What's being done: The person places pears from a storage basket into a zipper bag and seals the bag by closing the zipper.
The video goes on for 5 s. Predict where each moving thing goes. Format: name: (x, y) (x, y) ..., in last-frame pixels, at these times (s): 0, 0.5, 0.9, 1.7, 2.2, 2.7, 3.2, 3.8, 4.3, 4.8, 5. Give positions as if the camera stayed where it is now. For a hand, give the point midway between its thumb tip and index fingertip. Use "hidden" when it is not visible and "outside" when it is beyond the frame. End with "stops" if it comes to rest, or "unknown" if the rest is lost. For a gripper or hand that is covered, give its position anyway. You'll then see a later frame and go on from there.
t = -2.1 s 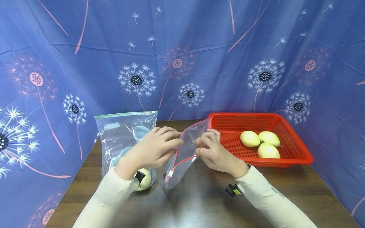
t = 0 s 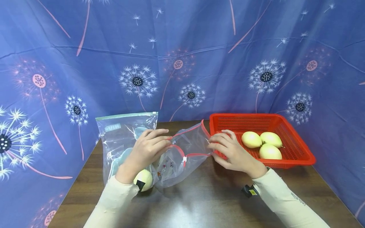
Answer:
yellow pear: (252, 139) (252, 139) (252, 139) (252, 139) (250, 140) (250, 139) (251, 140) (250, 132) (246, 124) (234, 122) (227, 126)
left hand: (174, 146) (173, 148) (175, 148) (176, 150) (175, 151) (175, 152) (177, 152) (177, 152) (177, 152) (180, 151) (181, 151)
right hand: (214, 151) (229, 133) (241, 126) (250, 132) (252, 141) (251, 142) (252, 143) (251, 135) (249, 127) (238, 127) (231, 132)

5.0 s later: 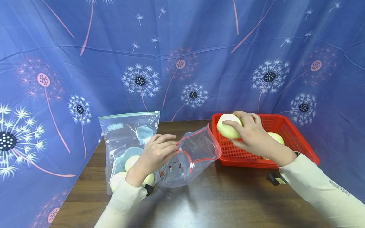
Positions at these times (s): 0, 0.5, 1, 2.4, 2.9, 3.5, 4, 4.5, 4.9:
yellow pear: (229, 126) (209, 143) (200, 152) (172, 169) stops
right hand: (233, 132) (214, 150) (205, 159) (209, 167) (208, 166) (208, 159) (221, 137) (240, 125) (256, 124)

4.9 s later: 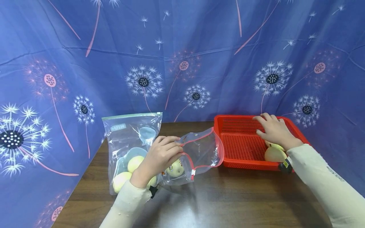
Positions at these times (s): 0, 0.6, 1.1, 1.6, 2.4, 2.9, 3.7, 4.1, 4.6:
yellow pear: (274, 144) (274, 144) (274, 142) (274, 142) (271, 140) (267, 139) (266, 133) (262, 130) (252, 127)
right hand: (259, 125) (274, 135) (273, 141) (273, 141) (270, 141) (265, 140) (264, 135) (261, 132) (252, 131)

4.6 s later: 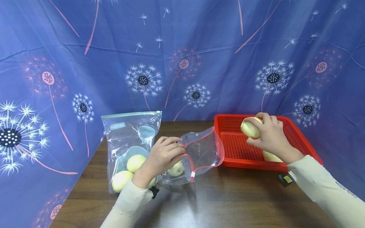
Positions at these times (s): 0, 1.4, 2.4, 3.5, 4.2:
yellow pear: (252, 127) (209, 153) (211, 160) (190, 160) (190, 160)
right hand: (252, 130) (210, 161) (212, 169) (212, 168) (225, 149)

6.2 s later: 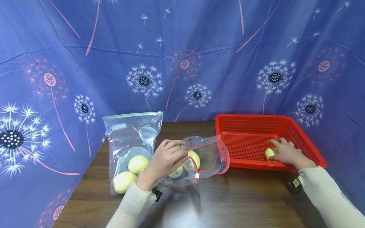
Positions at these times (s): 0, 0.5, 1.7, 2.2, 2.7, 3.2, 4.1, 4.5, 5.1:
yellow pear: (276, 155) (276, 154) (269, 139) (254, 138) (231, 149) (213, 161) (192, 167) stops
right hand: (274, 153) (274, 156) (267, 142) (252, 142) (229, 154) (210, 169) (213, 174) (211, 173) (223, 157)

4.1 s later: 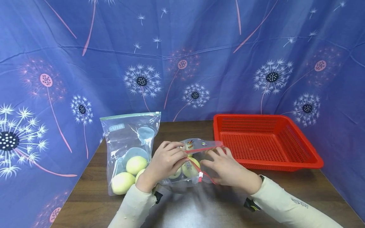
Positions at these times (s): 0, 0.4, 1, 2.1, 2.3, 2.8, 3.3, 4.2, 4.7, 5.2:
clear bag with red zipper: (189, 163) (189, 162) (193, 162) (192, 161) (191, 160) (191, 158) (197, 158) (200, 159) stops
yellow pear: (173, 171) (173, 171) (173, 171) (173, 171) (170, 170) (176, 172) (188, 181) (193, 185) stops
yellow pear: (188, 153) (188, 153) (188, 153) (188, 153) (181, 152) (186, 153) (196, 158) (203, 158) stops
yellow pear: (191, 167) (191, 167) (191, 167) (191, 167) (188, 166) (194, 165) (203, 168) (208, 170) stops
left hand: (191, 159) (190, 159) (191, 158) (187, 156) (185, 154) (181, 145) (180, 141) (183, 139) (184, 146) (191, 161)
right hand: (211, 174) (209, 173) (221, 157) (228, 171) (229, 169) (230, 155) (230, 142) (229, 140) stops

